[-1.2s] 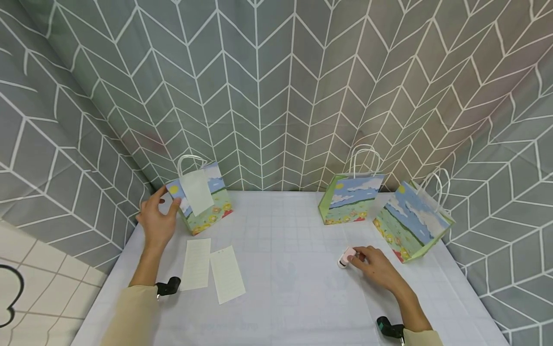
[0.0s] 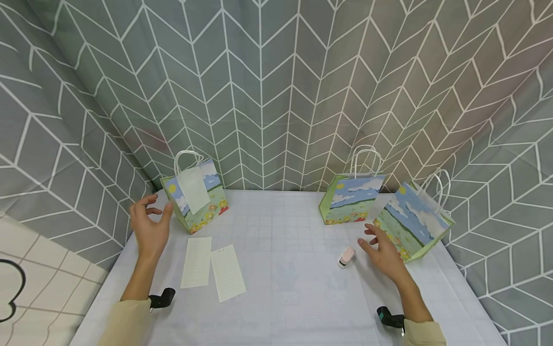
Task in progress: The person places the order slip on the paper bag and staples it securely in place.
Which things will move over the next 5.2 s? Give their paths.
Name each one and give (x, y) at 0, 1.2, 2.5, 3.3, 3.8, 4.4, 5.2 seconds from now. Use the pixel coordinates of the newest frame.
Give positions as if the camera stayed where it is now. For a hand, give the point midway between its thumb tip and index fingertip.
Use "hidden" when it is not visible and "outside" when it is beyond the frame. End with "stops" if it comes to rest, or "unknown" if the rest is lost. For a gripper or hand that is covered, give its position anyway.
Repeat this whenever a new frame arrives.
landscape-print paper bag: (352, 199) (352, 199) (345, 200) (336, 205) (333, 206) (329, 206) (325, 210)
left hand: (158, 202) (210, 255) (212, 262) (214, 263) (214, 262) stops
right hand: (363, 233) (371, 221) (365, 218) (360, 220) (354, 221) (349, 222) (345, 222)

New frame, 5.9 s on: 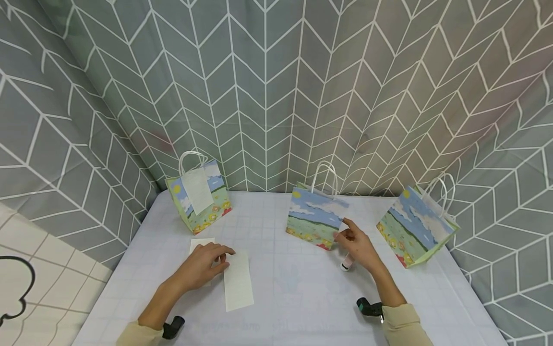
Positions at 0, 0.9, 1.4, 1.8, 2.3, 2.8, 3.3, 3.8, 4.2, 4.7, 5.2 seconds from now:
landscape-print paper bag: (316, 218) (301, 226) (292, 233) (287, 237) (284, 239) (282, 242) (280, 244) (280, 245) (280, 245) (280, 247) (283, 250)
white order slip: (239, 281) (245, 283) (254, 278) (262, 276) (274, 265) (280, 252) (279, 244) (277, 240) (278, 240) (278, 241) (282, 245)
left hand: (228, 263) (239, 265) (248, 265) (257, 266) (267, 258) (269, 246) (267, 238) (266, 231) (266, 223) (269, 228) (274, 233)
right hand: (337, 227) (324, 233) (316, 238) (311, 241) (308, 243) (305, 244) (303, 248) (302, 249) (302, 249) (302, 254) (297, 244)

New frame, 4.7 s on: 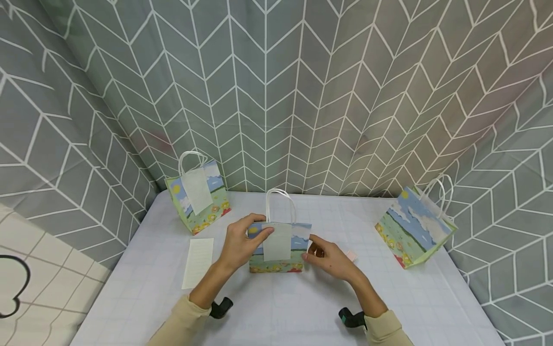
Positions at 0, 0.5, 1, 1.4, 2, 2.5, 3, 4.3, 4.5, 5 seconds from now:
right hand: (302, 254) (296, 244) (297, 237) (298, 236) (297, 237) (298, 237) (307, 241) (348, 258) stops

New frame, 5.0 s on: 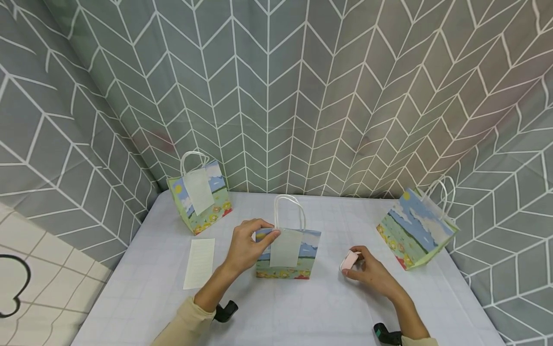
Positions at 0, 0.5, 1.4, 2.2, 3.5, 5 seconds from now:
small pink stapler: (349, 261) (347, 261) (337, 238) (318, 201) (292, 214) (290, 222)
right hand: (347, 262) (343, 262) (332, 239) (314, 201) (285, 216) (284, 225)

